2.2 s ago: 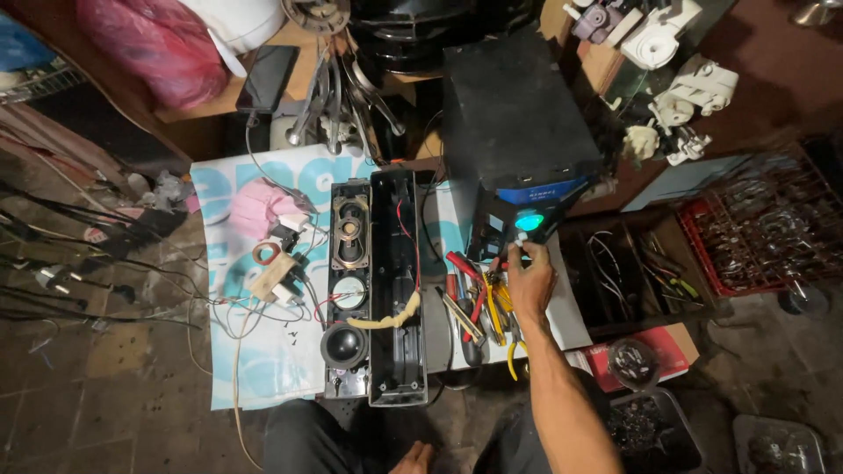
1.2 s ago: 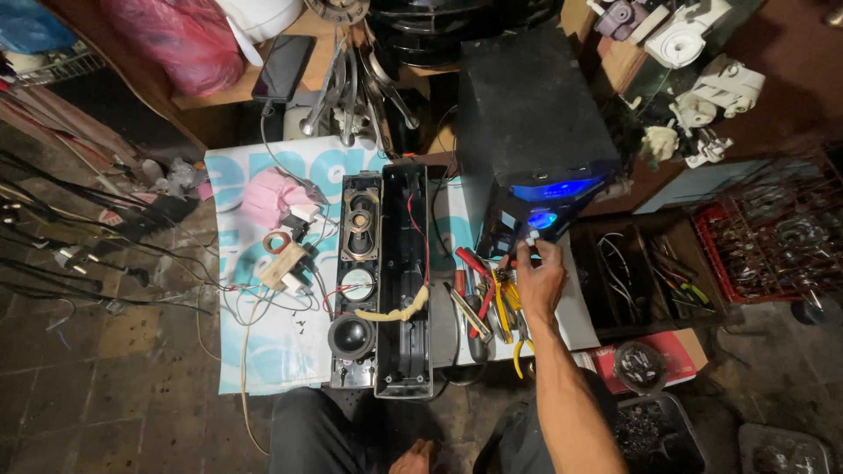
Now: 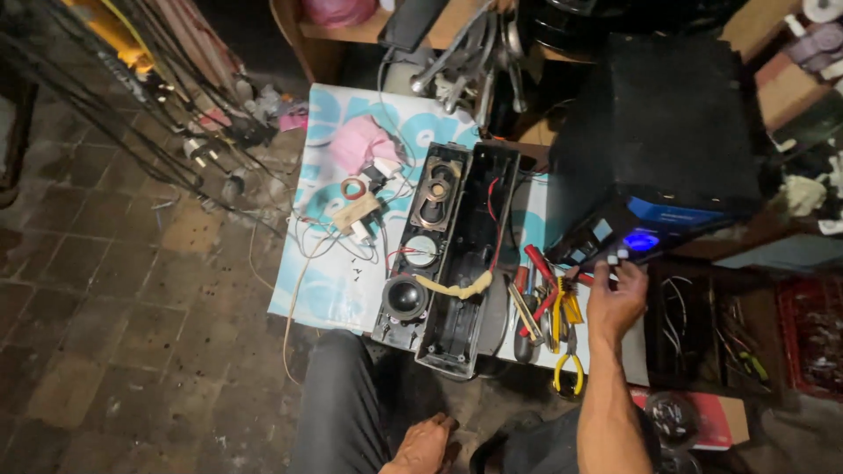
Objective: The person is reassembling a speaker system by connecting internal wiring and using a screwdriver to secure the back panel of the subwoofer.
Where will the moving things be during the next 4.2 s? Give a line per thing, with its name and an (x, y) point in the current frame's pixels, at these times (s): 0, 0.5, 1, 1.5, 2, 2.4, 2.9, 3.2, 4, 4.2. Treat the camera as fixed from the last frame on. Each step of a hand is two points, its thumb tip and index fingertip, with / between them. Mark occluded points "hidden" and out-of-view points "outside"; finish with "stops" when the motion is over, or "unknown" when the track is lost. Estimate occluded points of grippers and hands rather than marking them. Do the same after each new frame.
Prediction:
left hand: (450, 449)/(449, 430) (450, 447)/(449, 430) (451, 447)/(449, 429) (452, 448)/(451, 428) (453, 446)/(452, 426) (454, 446)/(454, 424) (454, 445)/(453, 428) (454, 443)/(453, 428) (463, 434)/(463, 414) (476, 433)/(474, 415)
right hand: (603, 267)/(622, 263) (597, 269)/(618, 263) (598, 270)/(618, 264) (600, 270)/(621, 266) (601, 269)/(619, 272) (602, 269)/(620, 273) (600, 271)/(618, 273) (600, 270)/(618, 273) (591, 288)/(598, 277) (588, 292)/(587, 280)

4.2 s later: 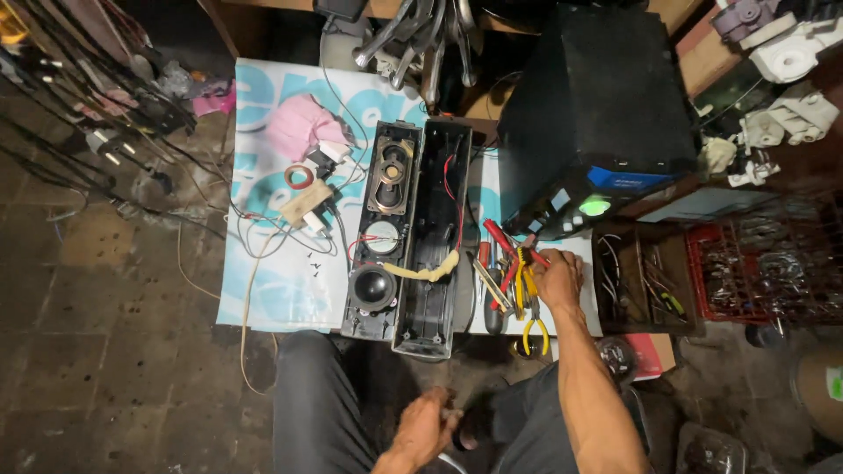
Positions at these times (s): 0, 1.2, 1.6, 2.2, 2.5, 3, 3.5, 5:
black subwoofer box: (595, 116) (595, 116) (595, 116) (595, 116) (595, 116) (595, 116) (602, 121) (613, 131)
yellow-handled pliers: (535, 330) (540, 325) (520, 309) (502, 295) stops
red-handled cutters: (507, 253) (507, 253) (495, 239) (497, 264) (498, 267) (481, 265) stops
amber-handled screwdriver: (529, 279) (529, 279) (526, 286) (522, 293) (518, 301) (508, 294) (517, 291) (517, 291)
left hand: (452, 418)/(449, 401) (552, 346)/(558, 340) (520, 357)/(489, 325) (515, 351)/(481, 326) (513, 346)/(481, 326) (519, 355)/(482, 329) (514, 322)/(512, 313) (506, 158)/(506, 174)
right hand: (542, 268)/(540, 256) (543, 303)/(539, 304) (495, 272)/(502, 264) (522, 262)/(536, 259) (518, 265)/(523, 261) (510, 269)/(525, 264) (618, 93)/(689, 91) (626, 135)/(702, 129)

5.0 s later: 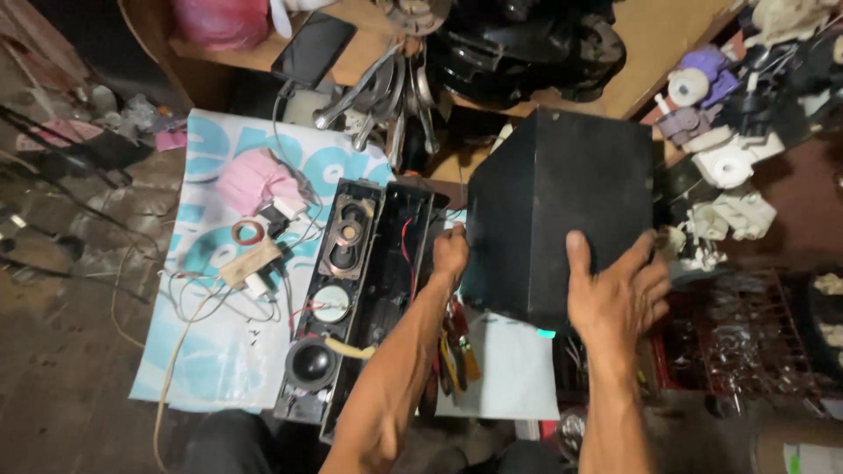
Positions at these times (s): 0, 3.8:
black subwoofer box: (564, 217) (523, 239)
right hand: (572, 237)/(648, 235) (552, 261)/(531, 224)

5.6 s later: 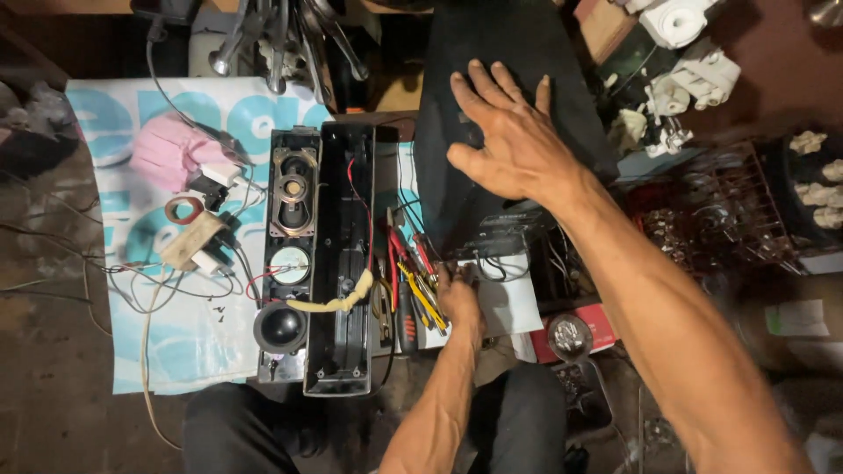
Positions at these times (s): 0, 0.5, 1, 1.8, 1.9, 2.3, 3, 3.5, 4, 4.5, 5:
black subwoofer box: (511, 129) (506, 129) (507, 129) (511, 128) (509, 127) (503, 134) (513, 135) (539, 164) (548, 166) (526, 162) (526, 162)
thin dark screwdriver: hidden hidden hidden hidden hidden hidden (408, 262) (426, 271) (533, 260) (538, 267) (533, 254)
left hand: (456, 275)/(445, 258) (430, 279)/(420, 267) (429, 278)/(422, 267) (416, 267)/(412, 265) (416, 269)/(412, 267) (413, 274)/(410, 270) (422, 261)/(413, 256) (447, 256)/(447, 247) (532, 201)/(524, 167) (486, 267)/(483, 226) outside
right hand: (458, 154)/(456, 79) (461, 152)/(455, 81) (459, 146)/(456, 76) (460, 150)/(457, 76) (460, 152)/(457, 77) (459, 150)/(454, 79) (461, 170)/(462, 93) (589, 198)/(600, 166) (521, 264)/(528, 259) (528, 264)/(532, 259) (528, 260)/(531, 258)

